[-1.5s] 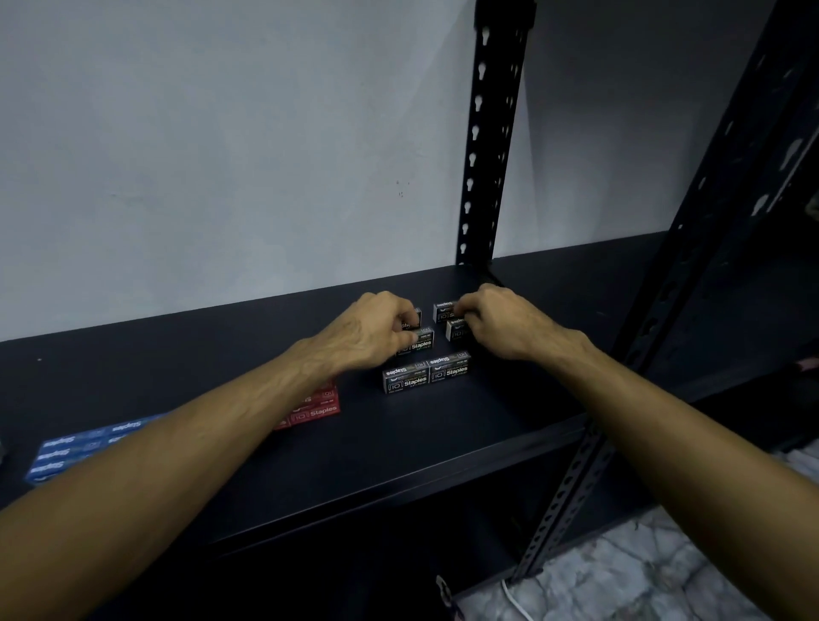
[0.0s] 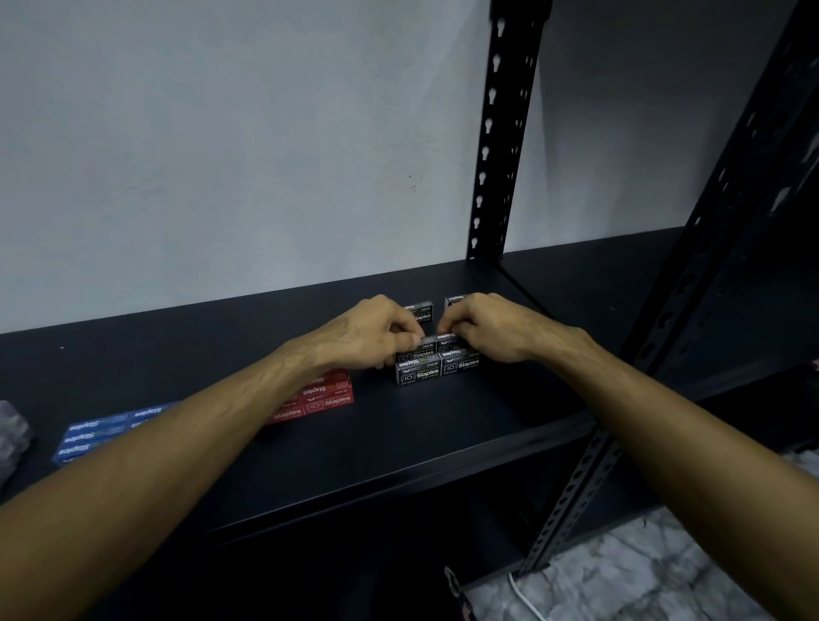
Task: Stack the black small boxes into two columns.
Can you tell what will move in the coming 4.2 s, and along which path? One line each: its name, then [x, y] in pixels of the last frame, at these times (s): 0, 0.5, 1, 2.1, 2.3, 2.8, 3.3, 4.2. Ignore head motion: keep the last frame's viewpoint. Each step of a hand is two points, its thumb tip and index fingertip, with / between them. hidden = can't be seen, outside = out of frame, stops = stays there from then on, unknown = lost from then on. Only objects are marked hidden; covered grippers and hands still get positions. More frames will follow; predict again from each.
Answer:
left hand: [420, 338]/[425, 342] [415, 341]/[422, 353] [425, 372]/[428, 358] [422, 374]/[427, 362] [428, 376]/[423, 361] [424, 307]/[411, 303] [422, 316]/[420, 306] [423, 319]/[423, 318]
right hand: [456, 321]/[437, 338] [455, 330]/[438, 349] [463, 366]/[438, 356] [459, 367]/[444, 363] [457, 368]/[441, 358] [454, 299]/[450, 269] [473, 302]/[454, 291] [457, 305]/[439, 312]

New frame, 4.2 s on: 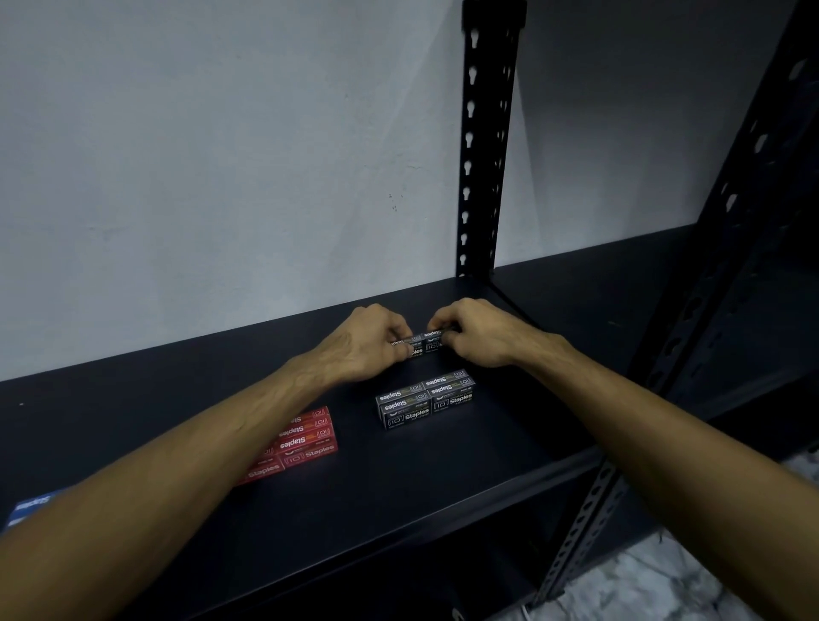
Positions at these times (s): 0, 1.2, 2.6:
small black staples box: [412, 346] [403, 385] [398, 387]
small black staples box: [435, 339] [432, 375] [438, 376]
left hand: [411, 348]/[412, 346] [399, 375]/[406, 387] [419, 415]/[410, 371]
right hand: [446, 331]/[428, 339] [438, 363]/[426, 384] [442, 415]/[425, 372]

